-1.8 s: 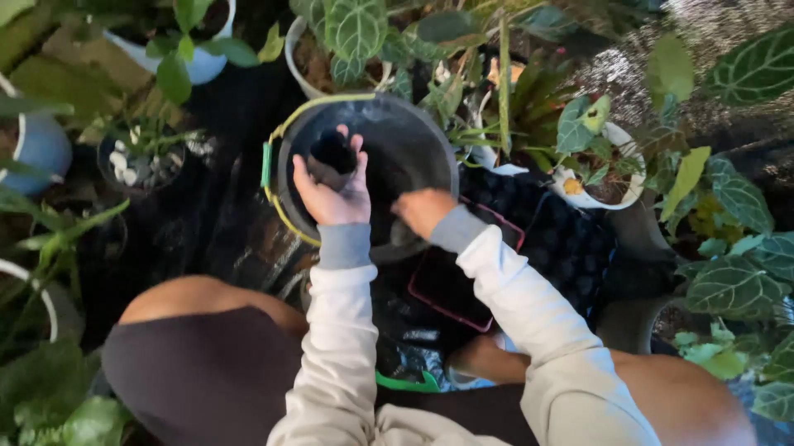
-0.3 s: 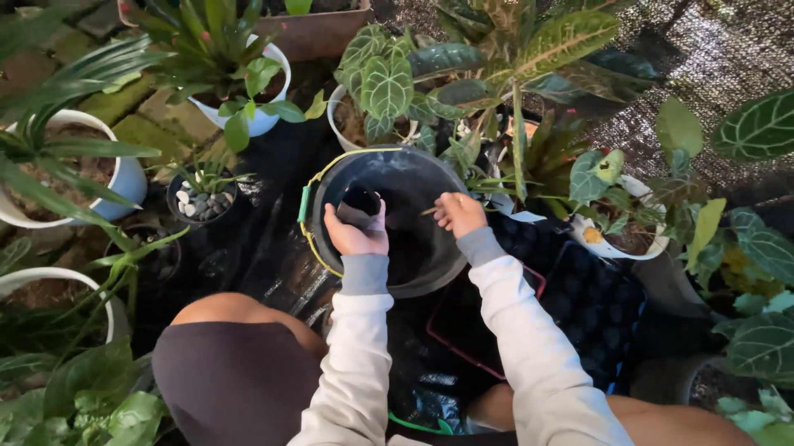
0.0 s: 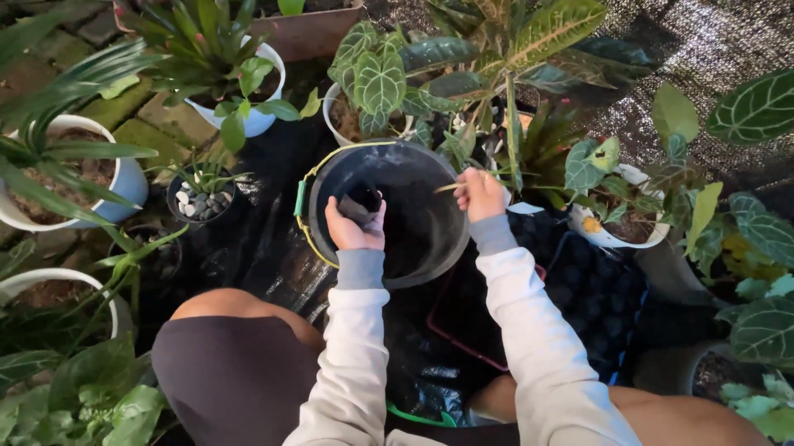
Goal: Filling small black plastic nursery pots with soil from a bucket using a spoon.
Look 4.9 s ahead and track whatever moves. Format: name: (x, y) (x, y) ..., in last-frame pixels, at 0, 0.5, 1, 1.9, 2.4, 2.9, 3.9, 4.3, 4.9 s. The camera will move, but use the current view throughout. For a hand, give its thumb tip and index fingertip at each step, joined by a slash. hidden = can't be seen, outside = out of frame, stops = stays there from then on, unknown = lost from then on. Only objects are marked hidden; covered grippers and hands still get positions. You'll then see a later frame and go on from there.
small black plastic nursery pot: (360, 204) (377, 209) (383, 205) (393, 201) (393, 201) (393, 203) (361, 200) (369, 193) (343, 195)
metal spoon with gold handle: (442, 190) (460, 177) (463, 176) (411, 191) (408, 198) (404, 199) (417, 204) (414, 209) (410, 216)
left hand: (330, 192)/(347, 191) (346, 192)/(362, 196) (353, 193)/(370, 194) (363, 191)/(382, 194) (364, 190)/(383, 192) (365, 187)/(384, 189) (333, 195)/(350, 193) (350, 195)/(355, 178) (318, 188)/(330, 178)
right hand: (470, 172)/(459, 180) (495, 156)/(481, 167) (503, 150)/(487, 162) (409, 205)/(411, 195) (414, 200)/(414, 195) (415, 197)/(411, 195) (424, 192)/(427, 197) (394, 251)/(400, 257) (430, 200)/(425, 206)

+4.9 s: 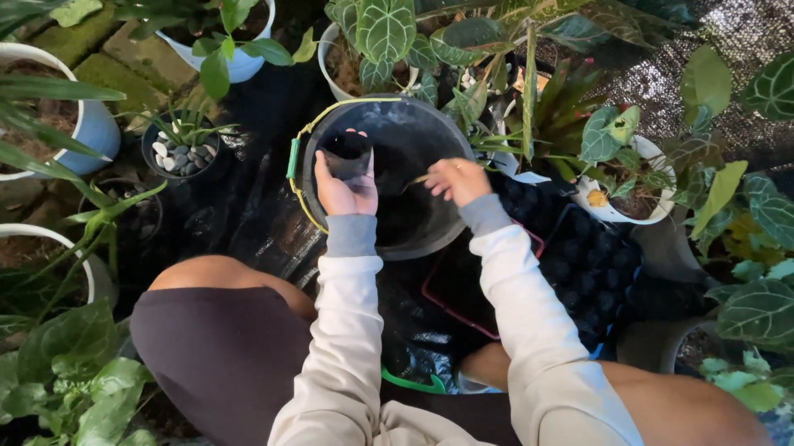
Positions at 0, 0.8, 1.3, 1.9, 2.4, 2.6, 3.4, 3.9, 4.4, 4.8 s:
small black plastic nursery pot: (346, 156) (398, 164) (395, 163) (392, 175) (392, 177) (393, 172) (407, 167) (409, 176) (405, 173) (381, 173)
metal spoon with gold handle: (416, 182) (449, 150) (422, 143) (437, 158) (418, 168) (431, 160) (443, 159) (435, 168) (439, 165) (466, 133)
left hand: (319, 147)/(331, 135) (368, 150)/(386, 142) (369, 150)/(384, 146) (371, 159)/(385, 148) (373, 162)/(387, 150) (372, 159)/(388, 146) (384, 157)/(403, 147) (381, 152)/(408, 165) (384, 154)/(406, 163) (362, 155)/(373, 158)
right hand: (438, 166)/(432, 171) (491, 125)/(474, 139) (432, 162)/(427, 155) (464, 149)/(454, 155) (432, 160)/(425, 159) (454, 153)/(446, 155) (465, 155)/(456, 157) (448, 167)/(446, 164) (451, 166)/(449, 162) (502, 128)/(489, 138)

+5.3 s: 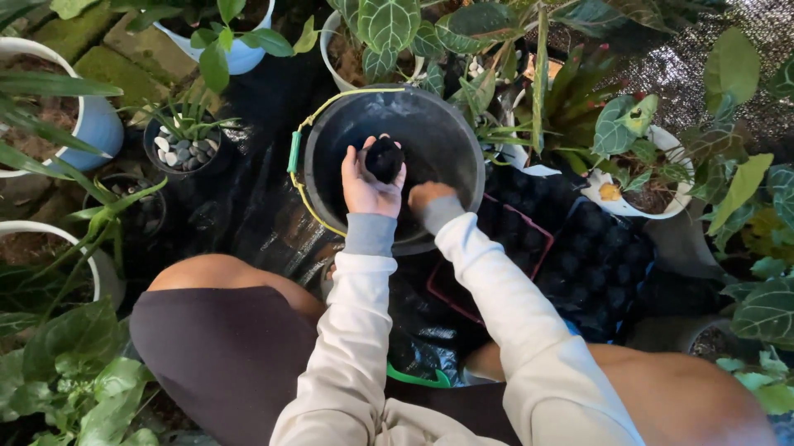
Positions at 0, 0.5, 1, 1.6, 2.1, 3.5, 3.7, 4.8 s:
small black plastic nursery pot: (382, 160) (367, 162) (370, 168) (392, 172) (389, 159) (393, 168) (396, 167) (408, 163)
metal spoon with gold handle: (454, 147) (443, 159) (436, 168) (452, 152) (403, 156) (431, 160) (434, 153) (433, 166)
left hand: (355, 145)/(374, 138) (340, 153)/(355, 141) (345, 163)/(357, 147) (365, 164)/(376, 158) (365, 157)/(380, 155) (369, 157)/(381, 144) (370, 156)/(381, 142) (384, 146)/(402, 144)
right hand: (415, 198)/(416, 208) (402, 194)/(394, 201) (467, 154)/(456, 158) (496, 129)/(484, 135) (411, 183)/(409, 173) (461, 149)/(453, 152) (461, 147)/(452, 149) (454, 178)/(451, 171)

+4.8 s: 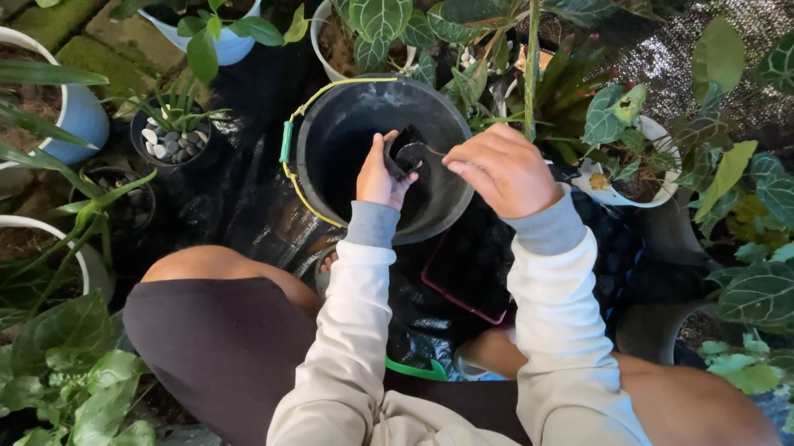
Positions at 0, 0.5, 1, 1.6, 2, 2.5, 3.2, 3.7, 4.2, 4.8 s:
small black plastic nursery pot: (403, 152) (392, 154) (392, 152) (361, 156) (362, 150) (343, 151) (375, 160) (383, 151) stops
metal spoon with gold handle: (429, 151) (465, 120) (456, 140) (420, 152) (407, 174) (393, 196) (445, 139) (408, 140) (431, 121) (436, 124)
left hand: (379, 135)/(396, 133) (372, 163)/(375, 132) (363, 145)/(375, 136) (332, 141)/(354, 138) (338, 141)/(349, 135) (311, 144)/(324, 140) (346, 154)/(361, 148) (355, 147)/(368, 144) (350, 141)/(365, 135) (352, 142)/(367, 133)
right hand: (451, 163)/(448, 156) (512, 119)/(495, 121) (501, 123)/(486, 132) (434, 141)/(440, 152) (402, 197)/(408, 204) (405, 180)/(402, 184) (495, 122)/(481, 125) (424, 166)/(420, 155) (482, 139)/(468, 135) (491, 134)/(476, 131)

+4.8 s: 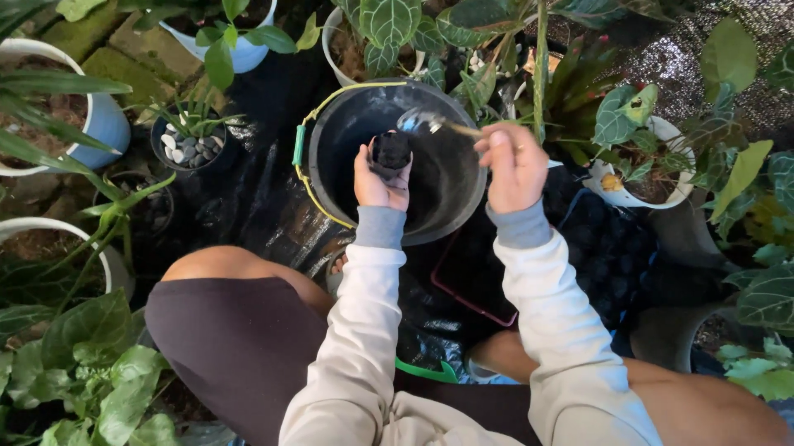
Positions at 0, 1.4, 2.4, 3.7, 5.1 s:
small black plastic nursery pot: (390, 155) (479, 138) (441, 158) (478, 140) (422, 161)
metal spoon with gold handle: (444, 125) (437, 140) stops
left hand: (362, 144)/(377, 136) (386, 150)/(417, 148) (394, 146)/(414, 144) stops
right hand: (499, 133)/(484, 131) (434, 153)/(481, 105) (419, 179)/(448, 135) (442, 152)/(493, 108) (409, 193)/(438, 137)

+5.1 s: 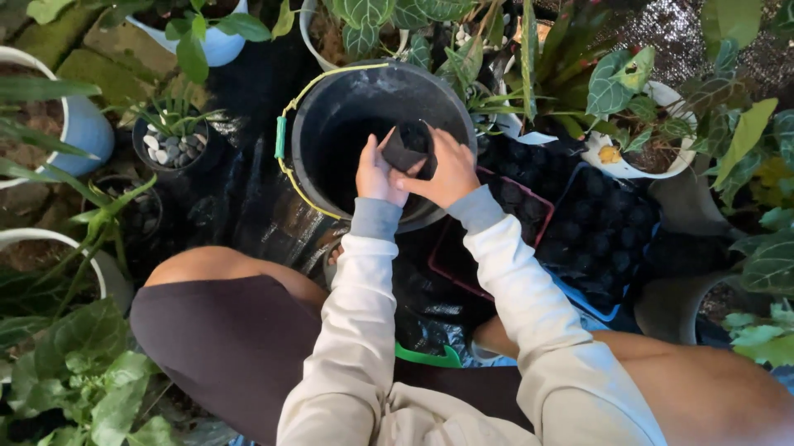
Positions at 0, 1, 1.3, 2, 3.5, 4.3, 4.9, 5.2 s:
small black plastic nursery pot: (407, 146) (444, 126) (410, 147) (420, 148) (463, 124) (403, 147) (476, 129) (395, 145)
left hand: (372, 133)/(400, 126) (368, 135)/(406, 130) (378, 143)/(395, 129) (397, 127)/(420, 140) (356, 134)/(405, 134) (383, 125)/(412, 134) (363, 135)/(412, 131) (357, 132)/(389, 127)
right hand: (395, 180)/(423, 120) (418, 140)/(440, 101) (409, 183)/(432, 119) (402, 171)/(433, 102) (422, 150)/(475, 85) (400, 178)/(424, 110) (440, 150)/(485, 80) (398, 184)/(427, 121)

